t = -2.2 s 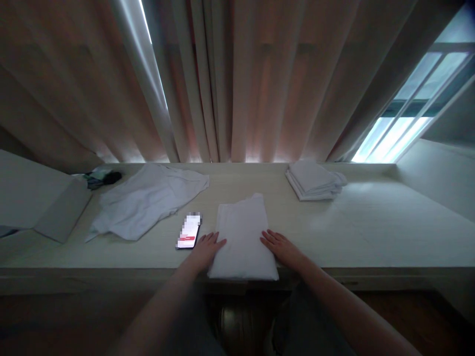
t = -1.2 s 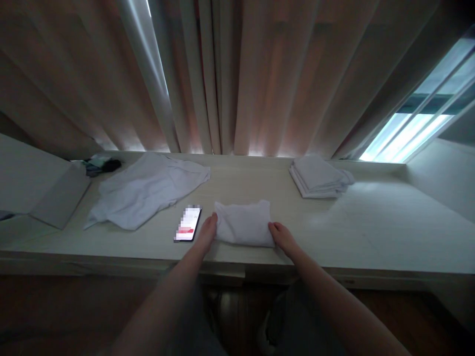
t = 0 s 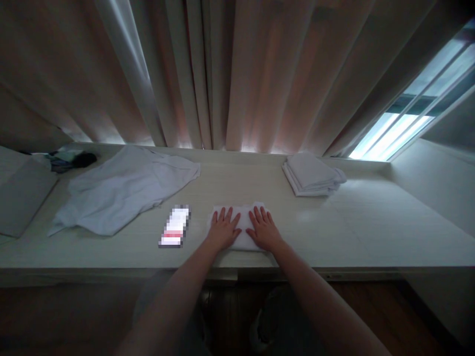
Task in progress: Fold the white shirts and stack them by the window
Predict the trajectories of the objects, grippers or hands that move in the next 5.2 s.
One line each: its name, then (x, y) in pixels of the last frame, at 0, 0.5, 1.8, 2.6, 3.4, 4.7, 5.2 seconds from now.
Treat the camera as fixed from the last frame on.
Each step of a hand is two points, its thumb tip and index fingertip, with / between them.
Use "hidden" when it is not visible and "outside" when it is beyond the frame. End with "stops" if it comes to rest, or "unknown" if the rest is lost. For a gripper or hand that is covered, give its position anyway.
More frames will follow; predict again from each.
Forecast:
folded white shirt: (241, 227) (240, 227) (240, 227) (240, 227) (242, 230) (303, 143) (308, 170)

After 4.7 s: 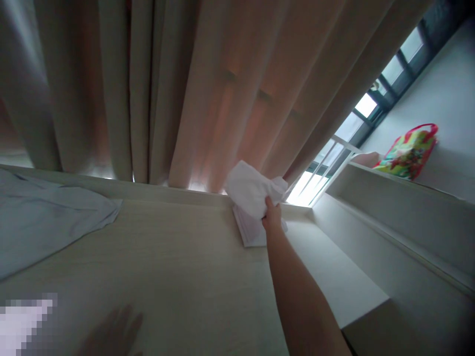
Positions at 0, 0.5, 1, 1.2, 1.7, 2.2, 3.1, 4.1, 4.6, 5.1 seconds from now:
folded white shirt: (252, 191) (257, 216) stops
white collared button-up shirt: (37, 218) (37, 218) (37, 218) (37, 218) (37, 218) (37, 218) outside (140, 287) (173, 273) (188, 309)
right hand: (267, 199)/(269, 195) (267, 222)/(266, 218) (271, 221)/(272, 223) (274, 229)/(269, 232) (186, 307)/(193, 279) (178, 328)/(187, 295) (180, 324)/(189, 293) unknown

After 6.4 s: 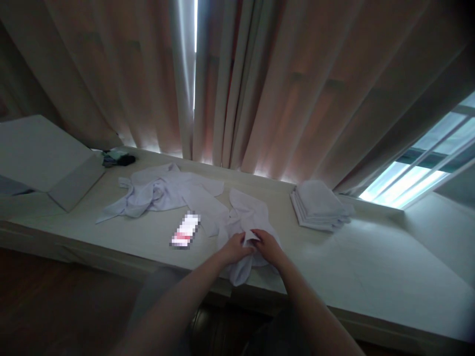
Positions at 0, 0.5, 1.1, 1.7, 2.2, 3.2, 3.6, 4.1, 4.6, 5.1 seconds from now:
white collared button-up shirt: (246, 233) (252, 233) (259, 236) (262, 243) (293, 227) (388, 318) (287, 228) (257, 223) (252, 236) (252, 233)
left hand: (254, 249)/(254, 239) (250, 251)/(246, 244) (239, 211)/(239, 206) (238, 212)/(238, 213) (263, 135)/(259, 136) unknown
right hand: (256, 242)/(249, 231) (276, 223)/(271, 217) (288, 226)/(281, 220) (292, 232)/(287, 231) (364, 159)/(346, 157) unknown

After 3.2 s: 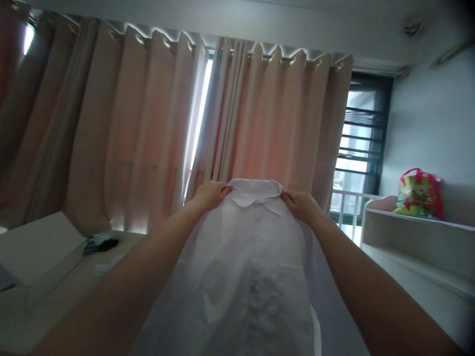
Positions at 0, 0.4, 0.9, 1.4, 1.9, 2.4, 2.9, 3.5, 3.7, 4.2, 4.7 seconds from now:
white collared button-up shirt: (251, 272) (245, 271) (236, 287) (237, 312) (236, 309) (236, 323) stops
left hand: (233, 188)/(226, 193) (232, 214)/(228, 215) (221, 237)/(220, 240) (221, 262)/(220, 264) (223, 257)/(221, 255) (230, 293)/(229, 283) (228, 297)/(226, 286) (220, 307)/(216, 296) (219, 314)/(215, 300) (218, 320)/(216, 304) (221, 327)/(219, 309)
right hand: (281, 195)/(281, 197) (269, 215)/(269, 216) (253, 240)/(255, 243) (249, 265)/(249, 270) (246, 261)/(247, 260) (240, 293)/(242, 282) (243, 298)/(246, 287) (251, 311)/(254, 298) (256, 317)/(262, 303) (256, 324)/(258, 308) unknown

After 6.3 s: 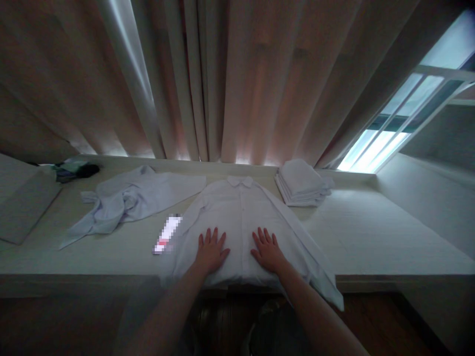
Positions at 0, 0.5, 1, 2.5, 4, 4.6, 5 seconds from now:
left hand: (228, 250)/(225, 234) (229, 251)/(226, 235) (229, 251)/(226, 235) (228, 250)/(226, 234) (220, 254)/(219, 253) (201, 234)/(198, 232) (212, 238)/(209, 227)
right hand: (253, 251)/(254, 234) (255, 247)/(256, 232) (313, 251)/(317, 243) (372, 235)/(382, 235) (250, 227)/(248, 219) (296, 235)/(296, 235) (294, 235)/(296, 228)

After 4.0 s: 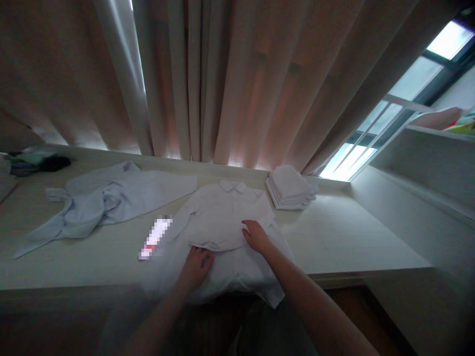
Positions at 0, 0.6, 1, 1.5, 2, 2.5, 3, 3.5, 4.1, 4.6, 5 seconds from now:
white collared button-up shirt: (226, 236) (232, 235) (232, 235) (235, 233) (241, 231) (241, 232) (243, 231) (244, 231) (236, 234) stops
left hand: (215, 258)/(213, 257) (194, 238)/(190, 236) (207, 242)/(203, 230) (247, 214)/(245, 207) (267, 190)/(261, 191) (259, 192)/(257, 191) (265, 192)/(263, 188) (267, 196)/(266, 189) (263, 202)/(261, 197) (230, 218)/(225, 220) (220, 225)/(213, 228)
right hand: (244, 231)/(242, 222) (286, 238)/(285, 237) (284, 237)/(286, 230) (272, 220)/(273, 218) (275, 219)/(274, 218) (279, 217)/(279, 214) (280, 215)/(280, 213) (280, 217)/(278, 210) (265, 218)/(268, 208) stops

